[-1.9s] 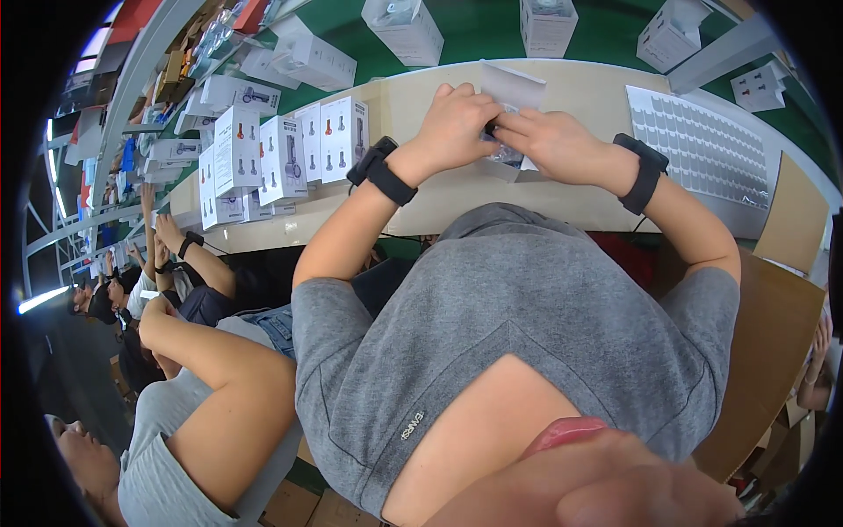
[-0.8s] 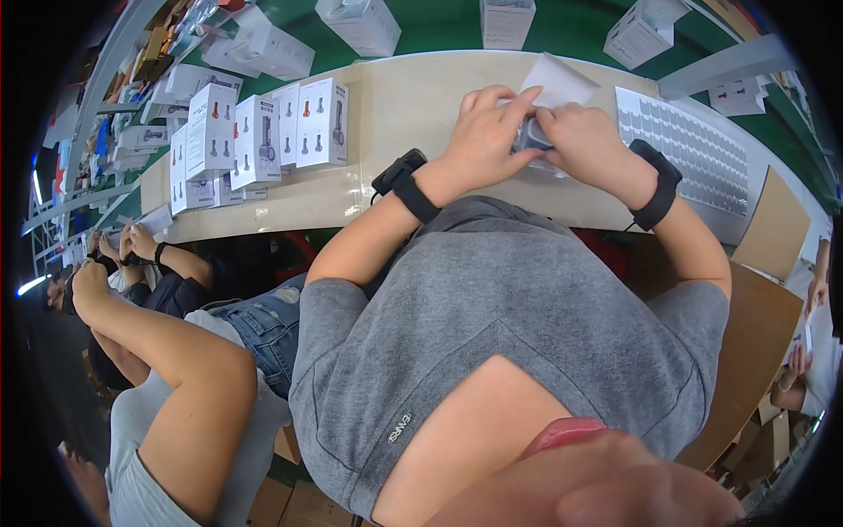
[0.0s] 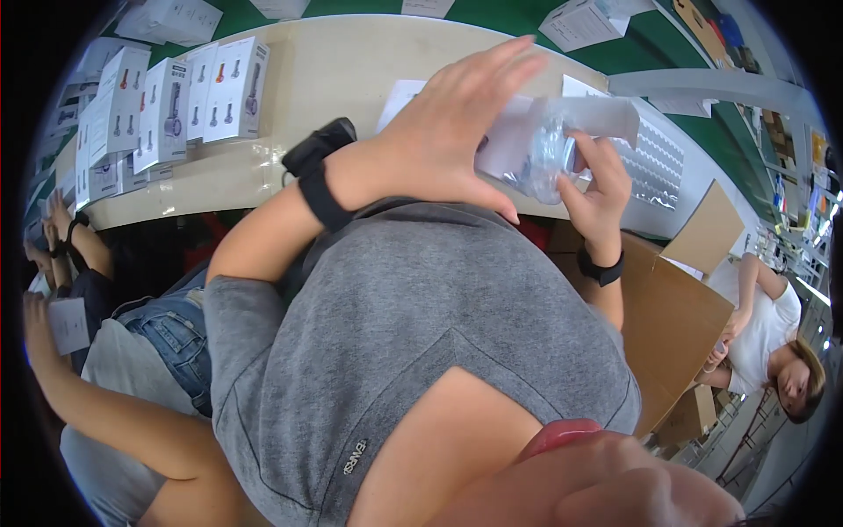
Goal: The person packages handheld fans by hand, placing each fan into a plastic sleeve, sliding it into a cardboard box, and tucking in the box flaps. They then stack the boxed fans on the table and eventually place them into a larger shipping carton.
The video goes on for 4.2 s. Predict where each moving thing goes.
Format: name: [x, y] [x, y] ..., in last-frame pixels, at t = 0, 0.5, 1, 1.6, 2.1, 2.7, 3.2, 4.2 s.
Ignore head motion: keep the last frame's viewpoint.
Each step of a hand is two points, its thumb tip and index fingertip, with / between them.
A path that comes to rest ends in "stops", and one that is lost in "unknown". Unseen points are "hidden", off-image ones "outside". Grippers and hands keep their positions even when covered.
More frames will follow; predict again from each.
white fan box: [498, 136] [440, 95] [479, 103] outside [670, 43] [622, 22] [558, 43] [558, 43]
light blue fan in plastic sleeve: [551, 152] [489, 92] [622, 70] outside [690, 117] [630, 67] [611, 100] [611, 100]
white fan box: [237, 90] [237, 90] [237, 90] [237, 90] [237, 90] [237, 90] [210, 121] [464, 133]
left hand: [521, 186]/[548, 96] [480, 141]/[473, 52] [483, 117]/[471, 44] outside [630, 115]/[601, 18] [602, 90]/[563, 28] [227, 126]/[177, 127] [473, 191]/[408, 62]
right hand: [545, 171]/[564, 132] [529, 122]/[541, 81] [734, 124]/[749, 90] [559, 6]/[586, 1] [683, 132]/[691, 137] [603, 105]/[615, 100] [444, 187]/[433, 156] [461, 202]/[444, 92]

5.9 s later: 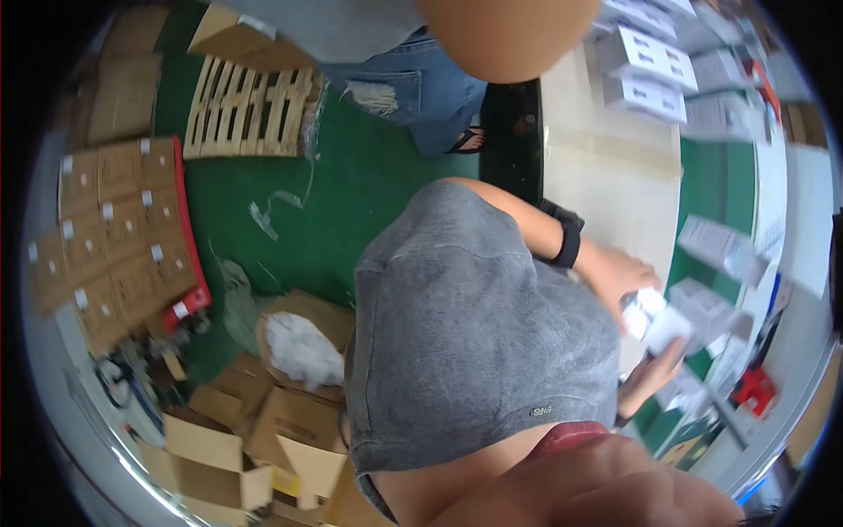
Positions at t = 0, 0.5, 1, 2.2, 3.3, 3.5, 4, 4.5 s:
white fan box: [655, 320] [656, 354] [647, 366] [652, 355] [667, 358] [667, 376] [663, 377] [670, 370]
light blue fan in plastic sleeve: hidden hidden hidden hidden hidden [645, 352] [634, 405] [672, 382]
left hand: [625, 327]/[655, 297] [624, 330]/[645, 303] [613, 322]/[655, 306] [623, 320]/[634, 316] [631, 323]/[638, 319] [632, 333]/[643, 332] [610, 408]/[657, 399] [622, 364]/[674, 338]
right hand: [668, 336]/[682, 327] [663, 362]/[682, 367] [602, 350]/[629, 338] [620, 345]/[625, 344] [625, 324]/[639, 323] [623, 358]/[641, 353] [611, 399]/[635, 399] [659, 386]/[675, 390]

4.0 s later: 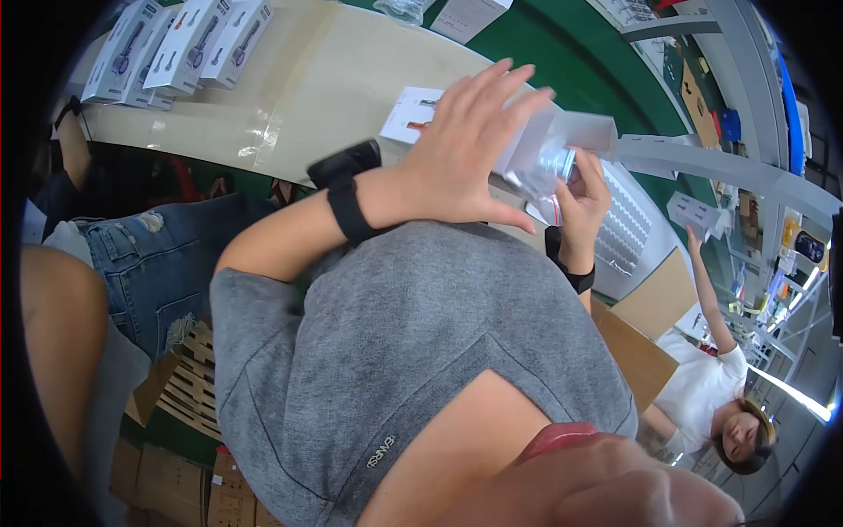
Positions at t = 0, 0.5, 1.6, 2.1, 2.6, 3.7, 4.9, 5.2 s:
white fan box: [494, 142] [506, 115] [514, 83] outside outside outside stops
light blue fan in plastic sleeve: [553, 161] [542, 106] [637, 33] [614, 8] [566, 22] stops
white fan box: [188, 43] [188, 43] [188, 43] [188, 43] [188, 43] [195, 15] [547, 104] [514, 103]
left hand: [534, 199]/[549, 138] [509, 145]/[507, 70] [501, 113]/[498, 43] [524, 7]/outside [538, 19]/outside [205, 35]/[155, 63] [549, 146]/[566, 68] [519, 131]/[559, 86]
right hand: [543, 176]/[560, 144] [552, 115]/[569, 94] [667, 46]/[671, 37] [622, 30]/[637, 37] [547, 92]/[554, 79] [576, 113]/[552, 112] [572, 133]/[583, 82] [552, 127]/[557, 80]

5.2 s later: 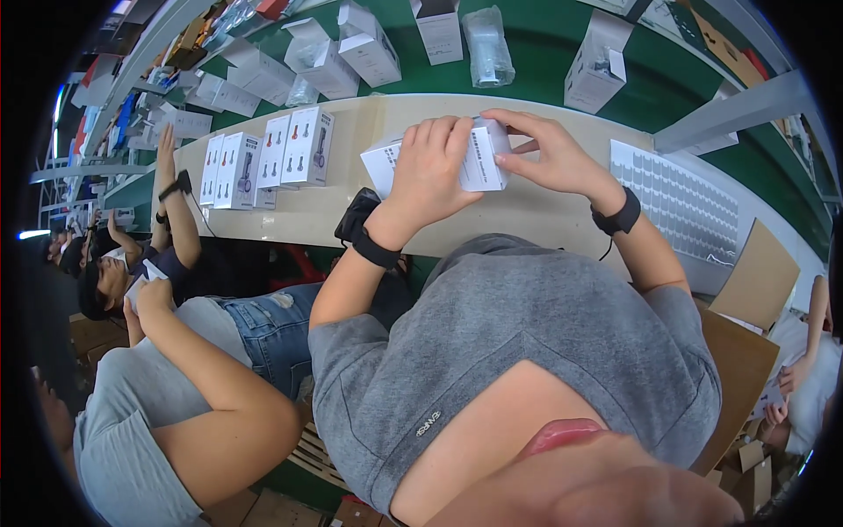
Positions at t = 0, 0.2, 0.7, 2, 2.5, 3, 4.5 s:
white fan box: [448, 158] [437, 162] [462, 154] [503, 169] [500, 165] [513, 167] [462, 180]
light blue fan in plastic sleeve: hidden hidden hidden [504, 173] [500, 163] [514, 160] [448, 175]
left hand: [481, 177]/[475, 120] [478, 182]/[474, 127] [468, 198]/[441, 128] [499, 181]/[498, 159] [493, 182]/[487, 172] [506, 192]/[509, 181] [448, 199]/[453, 167]
right hand: [502, 159]/[486, 112] [496, 162]/[482, 122] [559, 154]/[537, 106] [529, 193]/[520, 175] [527, 178]/[517, 168] [541, 181]/[534, 174] [504, 185]/[501, 180]

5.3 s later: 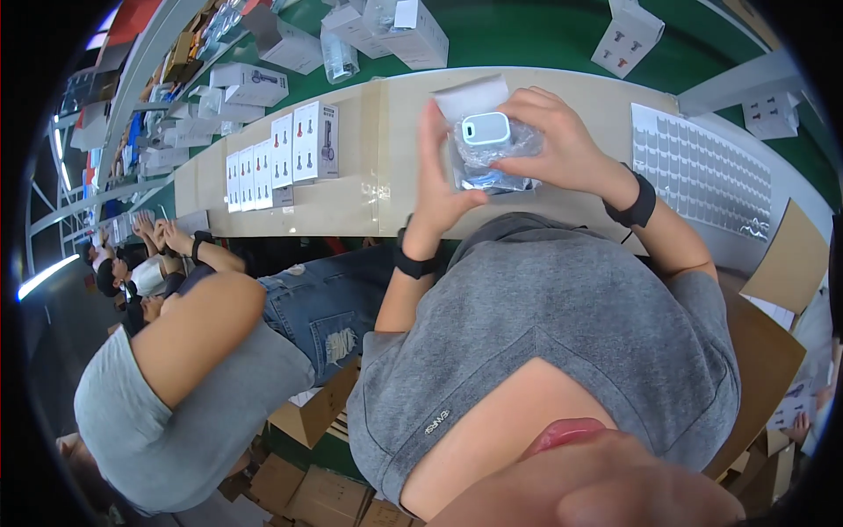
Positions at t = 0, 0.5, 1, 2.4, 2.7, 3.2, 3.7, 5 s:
white fan box: [485, 155] [482, 150] [463, 165] [356, 36] stops
light blue fan in plastic sleeve: [490, 138] [495, 135] [510, 60] [415, 48] stops
white fan box: [315, 140] [315, 140] [315, 140] [318, 138] [356, 155] [501, 166] [459, 156] [533, 137]
left hand: [487, 182]/[415, 101] [525, 169]/[481, 93] [519, 151]/[479, 94] [338, 159]/[301, 172] [390, 154]/[342, 121] [498, 196]/[470, 94] [505, 172]/[494, 110] [511, 142]/[503, 140]
right hand: [507, 165]/[498, 116] [500, 146]/[493, 113] [559, 26]/outside [522, 144]/[510, 124] [489, 166]/[471, 109] [539, 181]/[496, 109] [523, 150]/[491, 103] [563, 102]/[569, 76]

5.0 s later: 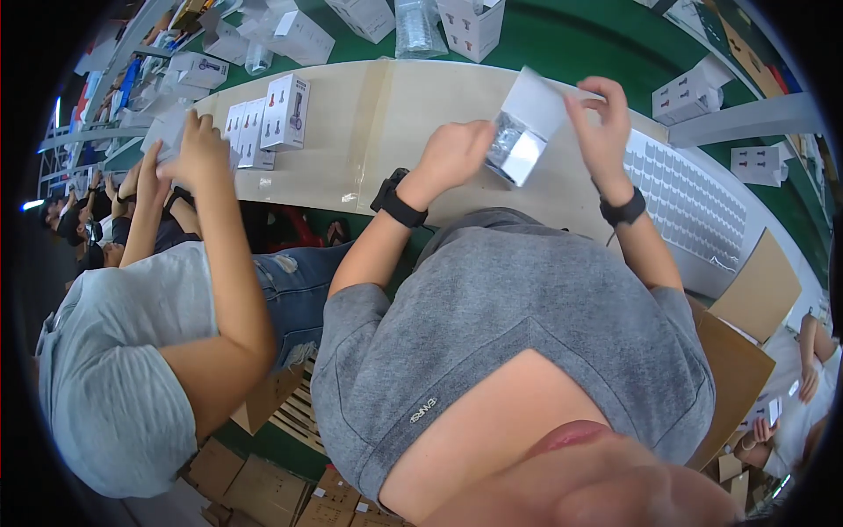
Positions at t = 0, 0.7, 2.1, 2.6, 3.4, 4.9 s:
white fan box: [520, 136] [519, 132] [473, 149] [493, 91] [571, 26] [571, 26]
light blue fan in plastic sleeve: [507, 137] [524, 135] [475, 143] [483, 70] hidden hidden
white fan box: [254, 134] [254, 134] [254, 134] [254, 134] [269, 133] [531, 182]
left hand: [499, 136]/[491, 134] [525, 167]/[528, 144] [480, 167]/[453, 70] [487, 91]/[441, 17] [294, 149]/[260, 151] [531, 204]/[554, 143]
right hand: [558, 106]/[568, 83] [550, 170]/[544, 153] [544, 181]/[548, 172] [506, 121]/[536, 43] [576, 163]/[579, 129] [569, 189]/[555, 140]

